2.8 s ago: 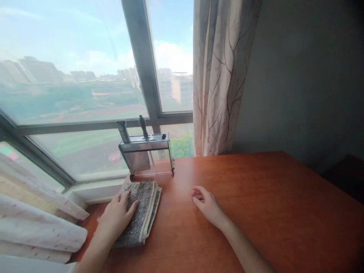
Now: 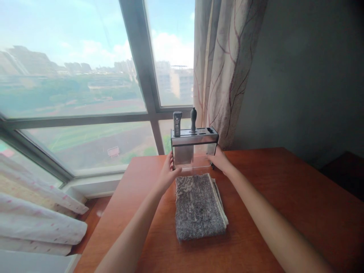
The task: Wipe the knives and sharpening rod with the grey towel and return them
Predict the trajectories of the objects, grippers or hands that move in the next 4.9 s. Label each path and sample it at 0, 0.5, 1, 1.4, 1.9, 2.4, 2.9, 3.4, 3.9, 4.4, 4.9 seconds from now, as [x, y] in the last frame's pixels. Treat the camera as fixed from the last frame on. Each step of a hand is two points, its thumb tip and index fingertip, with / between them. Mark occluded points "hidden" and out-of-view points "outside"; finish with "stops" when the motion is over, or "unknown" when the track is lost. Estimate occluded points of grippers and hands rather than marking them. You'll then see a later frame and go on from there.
grey towel: [200, 206] [200, 206] [200, 206] [194, 207] [205, 202] [203, 204] [203, 203] [203, 203] [208, 195] [209, 196] [204, 205]
cleaver with dark handle: [182, 146] [182, 146] [182, 146] [182, 146] [182, 143] [181, 118] [179, 104] [159, 127] [175, 192] [184, 206] [183, 208]
left hand: [182, 168]/[173, 149] [182, 164]/[173, 147] [179, 163]/[171, 149] [173, 130]/[166, 120] [182, 125]/[178, 125] [180, 96]/[176, 97] [176, 72]/[174, 74] [134, 72]/[139, 81] [149, 144]/[151, 146] [165, 158]/[167, 159] [167, 160]/[169, 161]

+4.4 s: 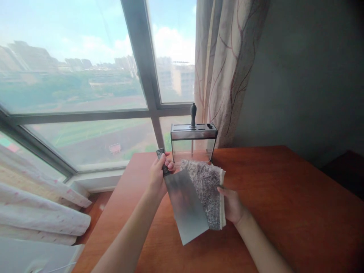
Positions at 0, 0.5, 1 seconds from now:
grey towel: [208, 191] [203, 199] [201, 194]
left hand: [165, 154]/[167, 155] [167, 156]/[169, 157] [179, 164]/[181, 164]
right hand: [217, 185]/[205, 185] [203, 196]/[194, 187] [197, 190]/[196, 182]

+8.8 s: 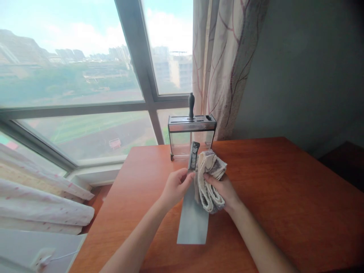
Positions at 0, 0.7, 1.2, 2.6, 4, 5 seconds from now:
grey towel: [210, 180] [211, 187] [212, 191] [207, 191] [196, 211] [198, 206]
cleaver with dark handle: [193, 201] [183, 185] [184, 183] [190, 199] [173, 171] [180, 183]
left hand: [195, 175]/[191, 184] [172, 161]/[175, 167] [169, 161]/[172, 169] [194, 175]/[188, 186] [162, 159]/[166, 168] [175, 163]/[176, 173]
right hand: [204, 175]/[204, 168] [214, 181]/[205, 183] [221, 170]/[200, 176] [206, 177]/[204, 172] [193, 194]/[190, 187] [197, 187]/[194, 181]

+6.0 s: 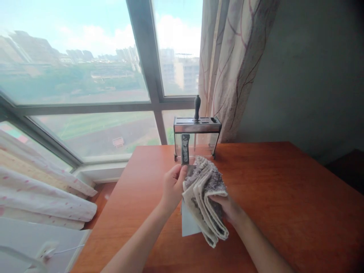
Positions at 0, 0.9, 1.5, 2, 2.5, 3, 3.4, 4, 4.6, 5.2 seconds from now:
grey towel: [205, 199] [233, 180] [215, 199] [207, 184] [208, 186] [216, 184] [207, 186] [211, 192] [195, 210] [197, 203]
cleaver with dark handle: [188, 193] [196, 207] [190, 209] [188, 204] [186, 204] [183, 205] [183, 204] [188, 191] [177, 175] [182, 182]
left hand: [186, 167]/[183, 178] [201, 181]/[191, 191] [197, 178]/[189, 189] [192, 173]/[186, 185] [191, 171]/[184, 184] [189, 172]/[180, 182] [188, 169]/[183, 181] [183, 167]/[179, 179] [169, 158]/[169, 169] [177, 162]/[176, 173]
right hand: [210, 193]/[203, 186] [233, 172]/[231, 167] [207, 197]/[204, 184] [205, 188]/[199, 176] [207, 183]/[207, 180] [212, 183]/[209, 171] [203, 184]/[203, 176] [212, 175]/[200, 179] [190, 195]/[189, 183] [195, 182]/[192, 177]

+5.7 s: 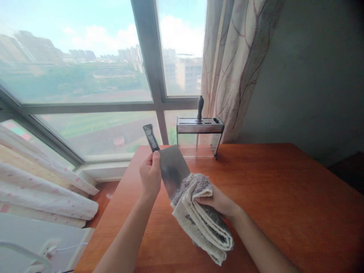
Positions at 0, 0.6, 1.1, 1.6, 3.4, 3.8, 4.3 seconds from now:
grey towel: [201, 215] [204, 197] [195, 209] [206, 189] hidden [226, 173] [233, 173]
cleaver with dark handle: [172, 168] [188, 193] [166, 163] [182, 158] [200, 163] [201, 164] [198, 156]
left hand: [158, 153]/[162, 162] [188, 168]/[186, 179] [149, 154]/[153, 165] [172, 160]/[174, 166] [194, 170]/[195, 175] [199, 173]/[200, 173] [191, 169]/[190, 170]
right hand: [193, 201]/[190, 187] [203, 179]/[201, 175] [192, 191]/[192, 183] [213, 171]/[209, 169] unknown

